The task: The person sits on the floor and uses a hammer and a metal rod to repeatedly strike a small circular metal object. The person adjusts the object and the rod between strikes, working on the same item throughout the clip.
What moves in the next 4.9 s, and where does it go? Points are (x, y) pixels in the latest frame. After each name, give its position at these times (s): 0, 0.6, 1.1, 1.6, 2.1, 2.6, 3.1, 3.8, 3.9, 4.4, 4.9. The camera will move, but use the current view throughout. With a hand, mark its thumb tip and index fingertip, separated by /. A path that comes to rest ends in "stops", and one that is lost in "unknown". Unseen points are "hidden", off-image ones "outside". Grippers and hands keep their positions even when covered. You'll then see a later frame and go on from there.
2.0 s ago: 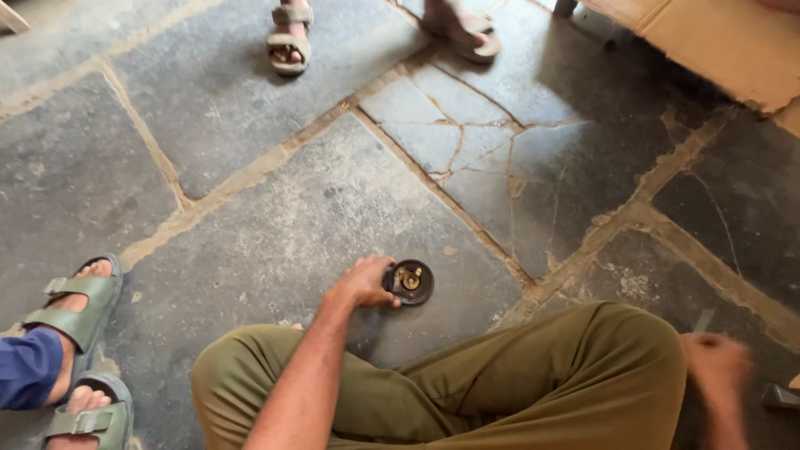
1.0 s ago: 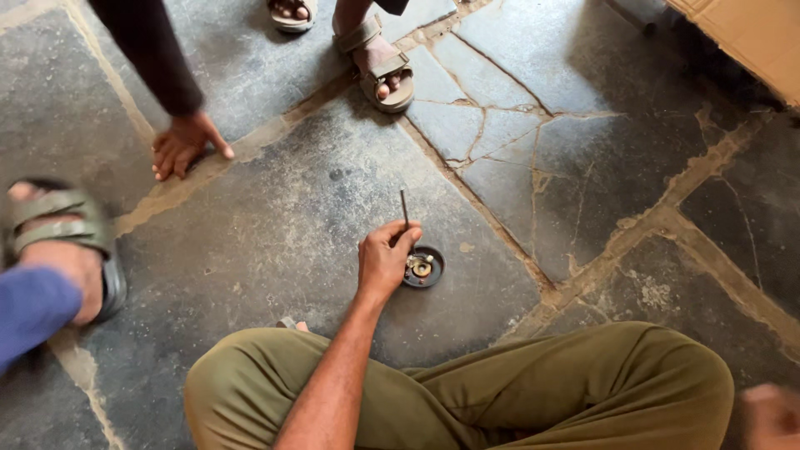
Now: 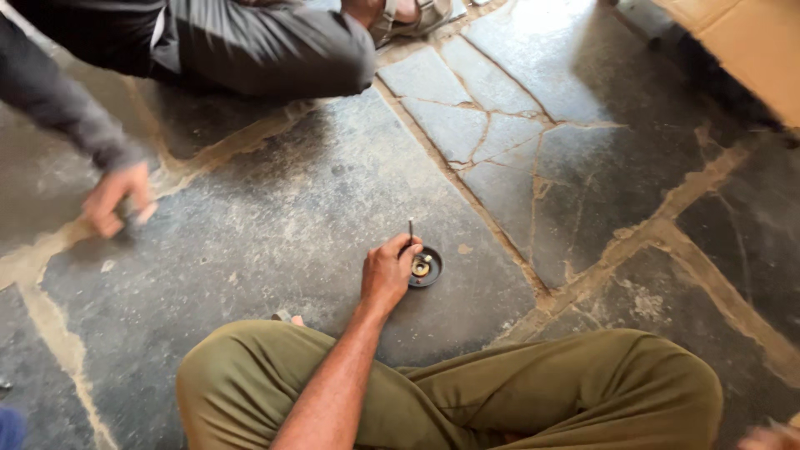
round black metal housing with brass center: (422, 267) (422, 267) (422, 267) (422, 267) (422, 267) (422, 267) (422, 267) (418, 286) stops
thin metal rod: (411, 235) (416, 237) (418, 240) (418, 238) (422, 247) (421, 248) (418, 245) (411, 252) (413, 255) (422, 254) (421, 251)
ball-peen hammer with wooden handle: hidden (467, 263) (474, 260) (498, 254) (472, 277) (465, 285) (469, 269) (441, 314) stops
left hand: (417, 245)/(414, 241) (422, 245)/(418, 241) (422, 250)/(418, 245) (420, 250)/(418, 246) (424, 256)/(420, 252) (424, 259)/(419, 254) (421, 257)/(420, 252) (418, 262)/(417, 255) (418, 264)/(417, 257) stops
right hand: (760, 410)/(768, 390) (462, 284)/(472, 228) (470, 290)/(482, 227) (486, 279)/(510, 232) (471, 308)/(483, 246) (453, 310)/(461, 246) (448, 265)/(462, 261) (415, 303)/(435, 301) stops

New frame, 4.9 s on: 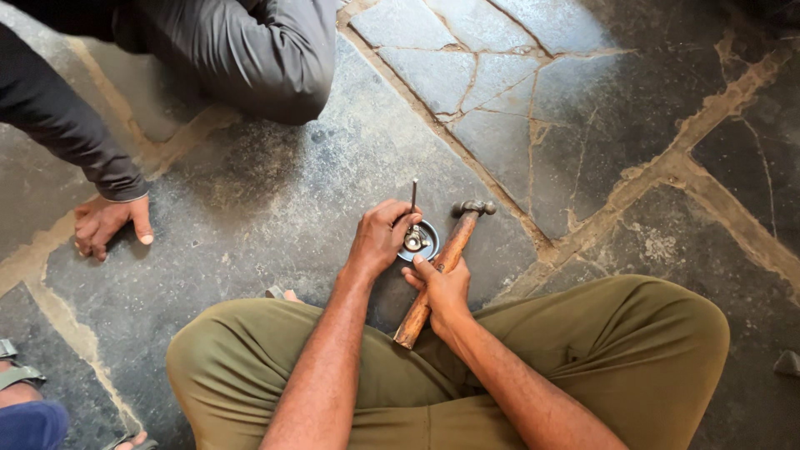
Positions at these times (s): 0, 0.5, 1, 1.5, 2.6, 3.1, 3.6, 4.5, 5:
round black metal housing with brass center: (418, 241) (422, 242) (422, 242) (422, 242) (409, 254) (409, 261) stops
thin metal rod: (414, 204) (417, 208) (421, 211) (419, 209) (396, 199) (397, 223) (391, 223) (412, 222) (418, 224)
ball-peen hammer with wooden handle: (441, 269) (482, 250) (474, 270) (481, 250) (460, 253) (461, 255) (459, 256) (479, 249) (475, 270)
left hand: (416, 216)/(416, 213) (420, 219)/(418, 215) (423, 221)/(419, 215) (420, 222)/(418, 217) (405, 208)/(401, 211) (405, 232)/(404, 224) (402, 231)/(399, 226) (415, 232)/(412, 228) (416, 236)/(416, 230)
right hand: (418, 258)/(434, 254) (466, 232)/(473, 240) (452, 278)/(464, 214) (455, 252)/(471, 187) (440, 248)/(462, 232) (439, 250)/(460, 236) (439, 246)/(457, 238) (453, 242)/(476, 226) (448, 276)/(465, 219)

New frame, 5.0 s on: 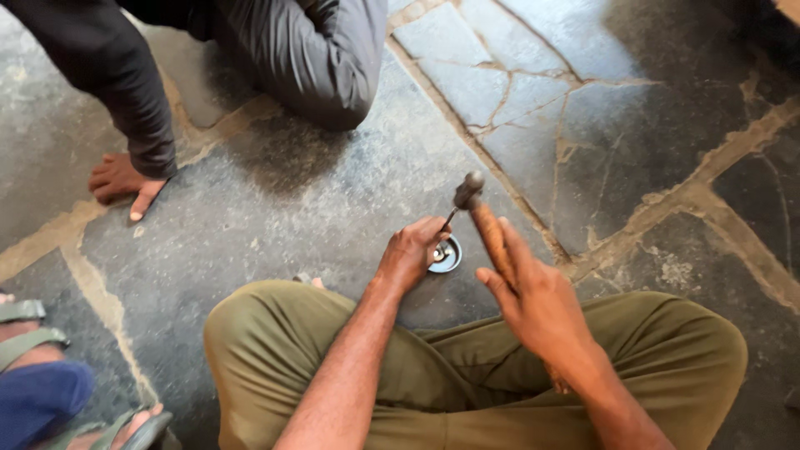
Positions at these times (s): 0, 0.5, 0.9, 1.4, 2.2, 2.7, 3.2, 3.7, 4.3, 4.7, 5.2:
thin metal rod: (446, 225) (444, 222) (441, 223) (443, 223) (438, 228) (422, 212) (429, 220) (432, 232) (438, 238) stops
ball-peen hammer with wooden handle: (508, 269) (507, 266) (559, 237) (537, 250) (497, 271) (485, 252) (485, 264) (499, 257) (512, 299) (518, 280) (522, 282)
left hand: (443, 237)/(444, 231) (444, 236)/(441, 230) (443, 233)/(441, 230) (440, 234)/(442, 229) (441, 235)/(440, 227) (428, 220)/(430, 217) (434, 233)/(432, 229) (436, 240)/(434, 235) (440, 245)/(436, 241) (441, 246)/(437, 242) (442, 241)/(440, 235)
right hand: (480, 272)/(501, 219) (484, 264)/(513, 205) (524, 242)/(577, 181) (512, 260)/(551, 186) (478, 274)/(484, 214) (463, 237)/(489, 227) (464, 251)/(484, 244) (478, 238)/(492, 234) (487, 306)/(513, 243) (494, 287)/(530, 224) (502, 275)/(537, 227)

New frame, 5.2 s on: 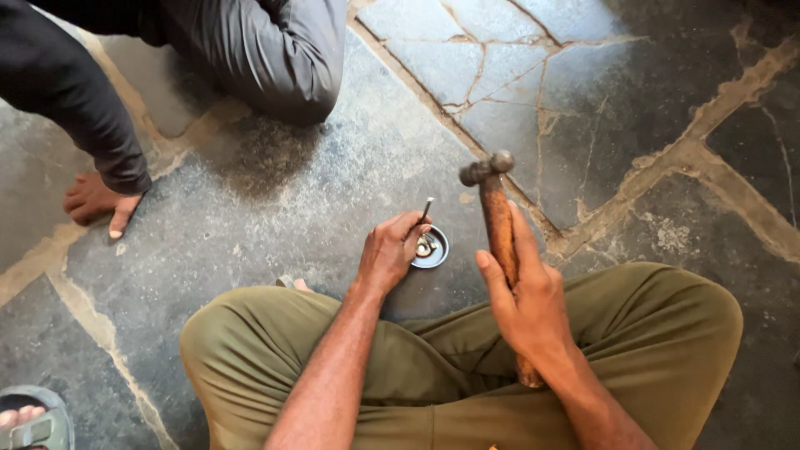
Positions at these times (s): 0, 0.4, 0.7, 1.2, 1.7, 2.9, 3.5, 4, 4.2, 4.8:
round black metal housing with brass center: (428, 246) (428, 246) (428, 246) (428, 246) (428, 246) (428, 246) (415, 259) (424, 257) (413, 257) (413, 257)
thin metal rod: (424, 216) (426, 215) (427, 220) (423, 213) (423, 214) (434, 217) (399, 200) (389, 204) (396, 204) (390, 223)
ball-peen hammer with wooden handle: (505, 260) (502, 262) (485, 271) (500, 257) (507, 260) (516, 240) (465, 257) (477, 226) (472, 232) (466, 236)
left hand: (426, 226)/(424, 219) (428, 227)/(426, 220) (427, 228)/(428, 220) (426, 226)/(424, 221) (426, 228)/(425, 222) (422, 235)/(432, 225) (407, 208)/(409, 205) (400, 211)/(401, 209) (406, 212)/(406, 210) (404, 231)/(393, 225)
right hand: (483, 255)/(516, 201) (477, 261)/(508, 206) (459, 270)/(480, 203) (472, 254)/(504, 196) (487, 258)/(520, 205) (488, 231)/(516, 188) (442, 256)/(462, 239) (453, 224)/(477, 207) (450, 232)/(478, 208) (442, 236)/(463, 217)

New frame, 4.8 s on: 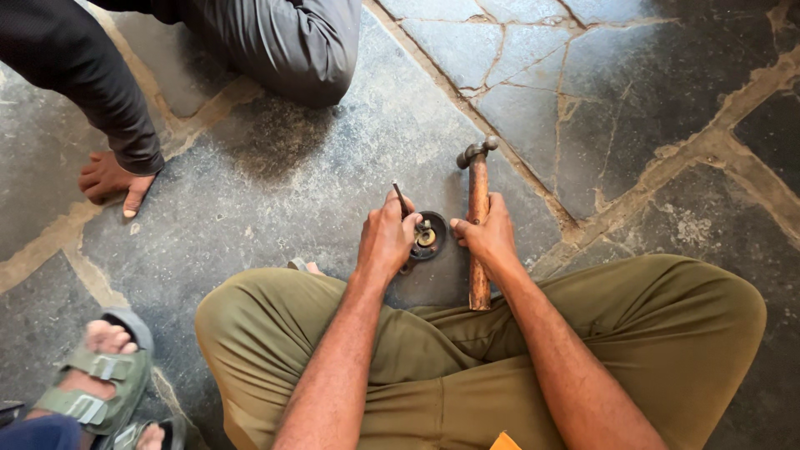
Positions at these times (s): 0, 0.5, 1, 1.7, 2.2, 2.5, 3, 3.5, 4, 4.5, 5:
round black metal housing with brass center: (424, 235) (424, 235) (424, 235) (424, 235) (424, 235) (424, 235) (432, 221) (429, 220) stops
thin metal rod: (404, 206) (411, 204) (410, 203) (428, 204) (427, 201) (427, 198) (414, 192) (409, 197) (405, 202) (407, 203) (416, 201)
ball-peen hammer with wooden handle: (479, 222) (501, 203) (512, 243) (484, 230) (493, 209) (496, 218) (477, 217) (465, 234) (460, 234) (456, 234) (517, 203)
left hand: (417, 215)/(406, 209) (421, 210)/(418, 209) (420, 205)/(420, 208) (437, 208)/(435, 214) (437, 211)/(433, 214) (437, 208)/(433, 213) (424, 192)/(423, 191) (420, 200)/(417, 198) (416, 200)/(413, 199) (414, 205)/(412, 202) (420, 207)/(416, 203)
right hand: (455, 222)/(477, 202) (472, 194)/(498, 186) (486, 245)/(504, 197) (460, 237)/(455, 168) (474, 219)/(491, 177) (467, 211)/(491, 197) (459, 208)/(481, 195) (445, 221)/(470, 215) (436, 221)/(462, 218) (433, 224)/(464, 219) (493, 179)/(511, 183)

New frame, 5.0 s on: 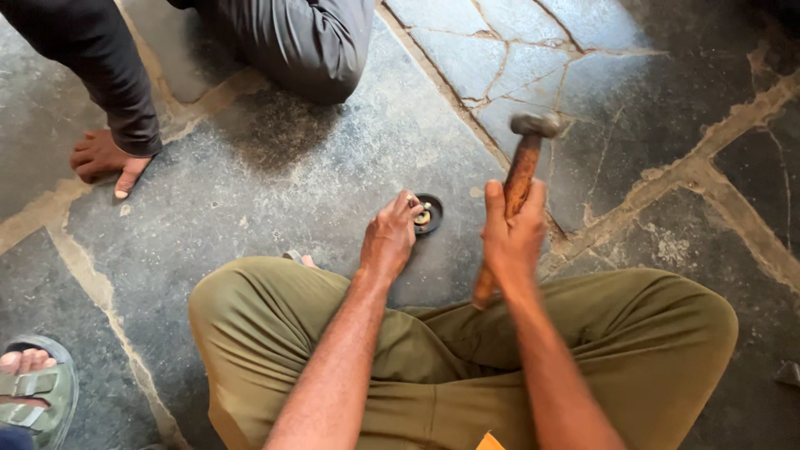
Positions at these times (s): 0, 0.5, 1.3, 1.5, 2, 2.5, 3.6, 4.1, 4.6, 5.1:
ball-peen hammer with wooden handle: (510, 210) (487, 246) (490, 231) (485, 227) (482, 231) (494, 214) (448, 267) (504, 218) (516, 205) (502, 232)
right hand: (489, 186)/(505, 192) (459, 234)/(482, 205) (460, 227)/(485, 182) (455, 224)/(482, 175) (453, 230)/(476, 179) (459, 222)/(485, 153) (437, 235)/(449, 237) (479, 200)/(499, 155) (495, 193)/(533, 131) (482, 207)/(503, 165)

